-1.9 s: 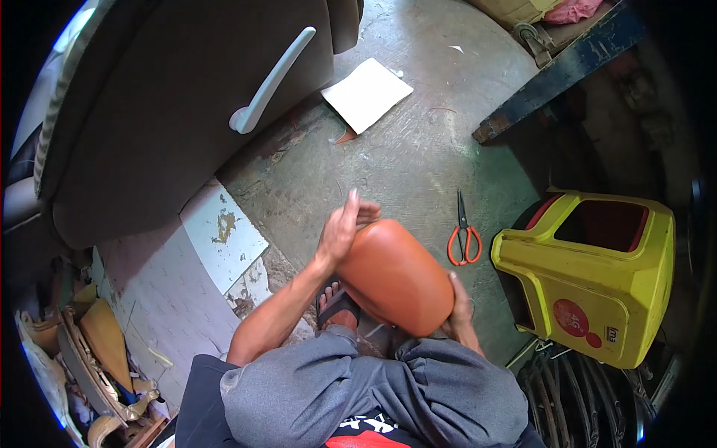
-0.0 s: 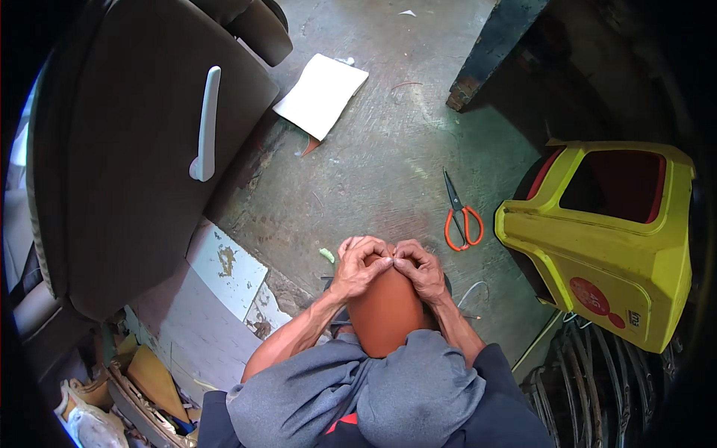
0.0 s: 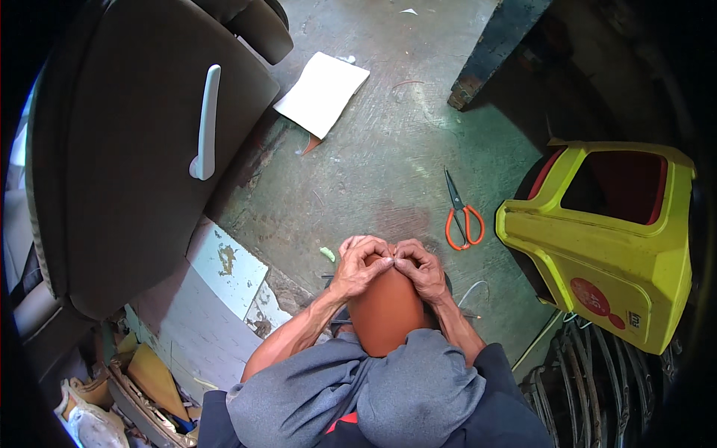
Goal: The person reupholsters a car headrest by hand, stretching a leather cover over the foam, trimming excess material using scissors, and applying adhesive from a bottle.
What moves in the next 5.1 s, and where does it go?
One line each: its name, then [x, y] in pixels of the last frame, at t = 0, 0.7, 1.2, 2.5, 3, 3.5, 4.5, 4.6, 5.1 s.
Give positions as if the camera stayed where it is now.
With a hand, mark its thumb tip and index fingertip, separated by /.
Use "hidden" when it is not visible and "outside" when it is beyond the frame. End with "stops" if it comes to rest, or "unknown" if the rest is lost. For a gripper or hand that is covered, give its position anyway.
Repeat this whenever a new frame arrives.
orange-brown leather headrest: [387, 302] [379, 300] [383, 299] [383, 299] [381, 301] [373, 308] [370, 316] [369, 313] [354, 305]
left hand: [389, 261]/[384, 257] [349, 235]/[367, 243] [356, 241]/[370, 242] [353, 236]/[366, 245] [346, 232]/[359, 236] [336, 258]/[352, 256] [336, 260]/[354, 253] [332, 259]/[349, 252] [304, 261]/[320, 254]
right hand: [394, 263]/[395, 258] [368, 267]/[383, 243] [377, 272]/[385, 244] [376, 247]/[381, 239] [395, 267]/[391, 245] [393, 261]/[381, 257] [362, 315]/[350, 292] [371, 304]/[361, 277] [361, 318]/[363, 255]

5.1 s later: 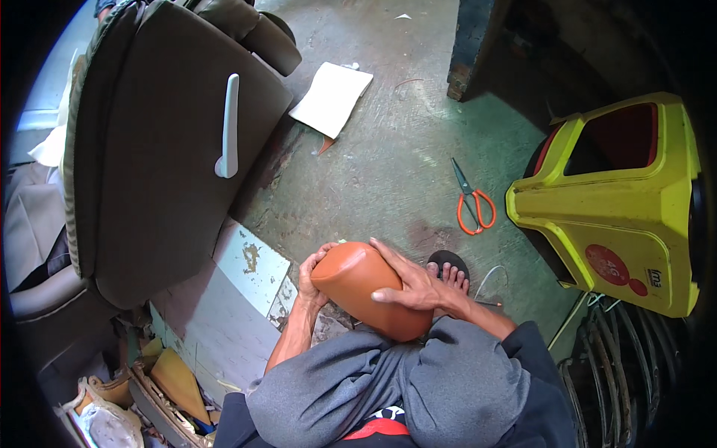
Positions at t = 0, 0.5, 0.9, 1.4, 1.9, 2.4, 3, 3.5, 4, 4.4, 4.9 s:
orange-brown leather headrest: [371, 290] [387, 290] [399, 271] [398, 274] [401, 271] [401, 273] [399, 263] [392, 206] [394, 216] [423, 248] [413, 251]
left hand: [324, 251]/[339, 245] [343, 246]/[355, 239] [361, 221]/[367, 215] [382, 227]/[380, 226] [374, 227]/[378, 223] [384, 227]/[384, 217] [358, 209]/[357, 214] [359, 239]/[367, 241] [375, 183]/[367, 186] [411, 227]/[397, 211] [417, 194]/[425, 190]
right hand: [376, 298]/[378, 239] [376, 285]/[366, 248] [394, 229]/[395, 213] [395, 227]/[395, 220] [393, 236]/[404, 207] [397, 236]/[399, 216] [442, 299]/[447, 275] [414, 170]/[423, 146] [427, 182]/[431, 163] [452, 197]/[449, 186] [426, 205]/[435, 192]

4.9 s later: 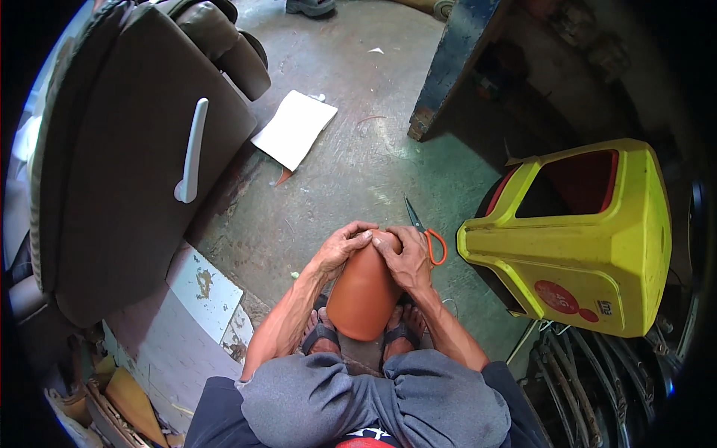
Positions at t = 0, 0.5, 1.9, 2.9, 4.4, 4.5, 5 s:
left hand: [371, 232]/[378, 228] [361, 235]/[364, 235] [376, 252]/[377, 247] [333, 261]/[356, 267] [389, 245]/[384, 233] [380, 243]/[376, 230] [348, 224]/[350, 215]
right hand: [379, 243]/[388, 230] [377, 241]/[378, 237] [379, 255]/[385, 245] [424, 233]/[399, 233] [406, 253]/[404, 233] [400, 250]/[396, 233] [384, 242]/[381, 218]

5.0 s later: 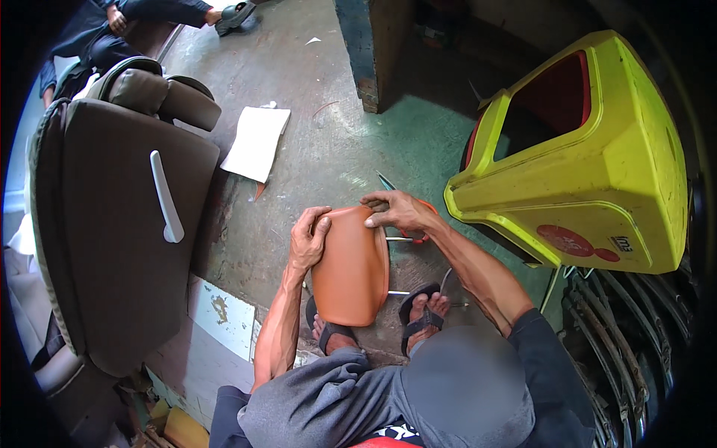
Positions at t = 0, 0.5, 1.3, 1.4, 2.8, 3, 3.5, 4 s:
orange-brown leather headrest: [351, 265] [340, 265] [314, 271] [311, 272] [306, 268] [306, 265] [304, 267] [297, 265]
left hand: [325, 218]/[326, 209] [330, 214]/[325, 202] [291, 226]/[293, 213] [288, 224]/[292, 213] [293, 225]/[293, 212] [289, 224]/[291, 209] [292, 218]/[296, 219] [289, 224]/[297, 220]
right hand: [366, 226]/[360, 202] [355, 212]/[348, 202] [318, 235]/[304, 208] [313, 235]/[299, 209] [325, 228]/[306, 210] [322, 222]/[312, 202] [305, 221]/[301, 216] [295, 223]/[294, 215]

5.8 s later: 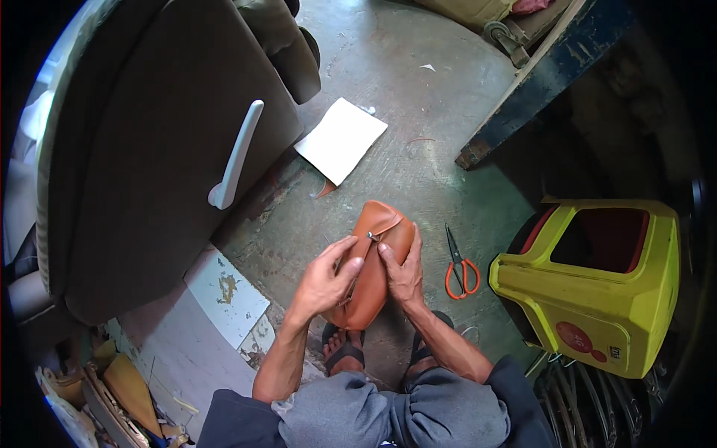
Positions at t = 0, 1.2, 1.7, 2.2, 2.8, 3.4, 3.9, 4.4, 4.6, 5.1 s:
orange-brown leather headrest: [369, 264] [355, 255] [354, 254] [350, 250] [349, 249] [347, 252] [336, 238] [347, 249] stops
orange-handled scissors: [458, 263] [459, 263] [451, 280] [357, 314] [353, 309] [355, 306] [395, 285] [398, 287] [401, 285] [403, 283]
left hand: [360, 264]/[350, 236] [331, 278]/[323, 266] [330, 278]/[325, 272] [323, 269]/[319, 264] [324, 273]/[323, 266] [322, 272]/[316, 266] [357, 221]/[350, 212] [374, 236]/[367, 230] [375, 239]/[371, 233] [378, 249]/[378, 243]
right hand: [380, 246]/[415, 223] [451, 268]/[465, 248] [445, 299]/[450, 287] [361, 325]/[377, 320] [357, 319]/[369, 310] [366, 318]/[375, 309] [400, 291]/[406, 291] [403, 293]/[411, 294] [408, 288]/[416, 292] [407, 290]/[417, 290]

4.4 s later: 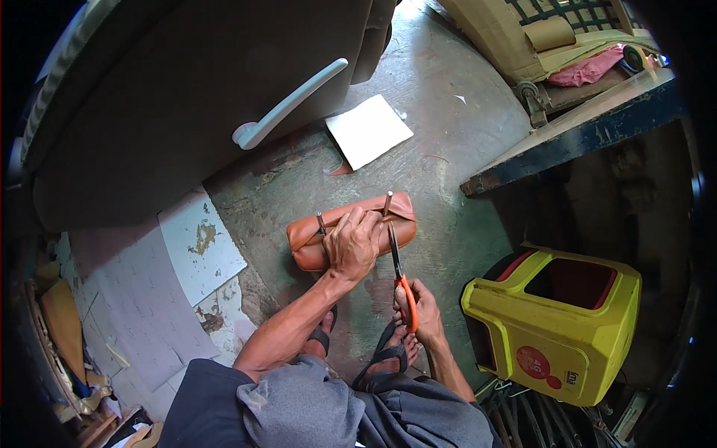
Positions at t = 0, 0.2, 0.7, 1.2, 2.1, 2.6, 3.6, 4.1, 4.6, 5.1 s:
orange-brown leather headrest: [351, 231] [353, 231] [351, 233] [351, 233] [355, 234] [353, 235] [353, 239] [351, 238] [354, 241] [361, 247]
orange-handled scissors: [400, 277] [406, 274] [406, 274] [401, 278] [445, 320] [445, 320] [445, 320] [445, 320] [445, 320] [436, 310]
left hand: [381, 225]/[376, 219] [381, 229]/[379, 222] [382, 239]/[384, 233] [378, 236]/[381, 231] [374, 225]/[369, 222] [377, 220]/[376, 215] [318, 251]/[310, 231] [316, 237]/[315, 228] [321, 245]/[321, 232] [349, 262]/[347, 261]
right hand: [394, 286]/[396, 291] [401, 282]/[403, 290] [398, 285]/[402, 289] [393, 283]/[393, 287] [399, 230]/[407, 206] [394, 222]/[397, 217] [352, 267]/[336, 245] [345, 262]/[336, 236] [345, 264]/[339, 239] [432, 304]/[443, 280]

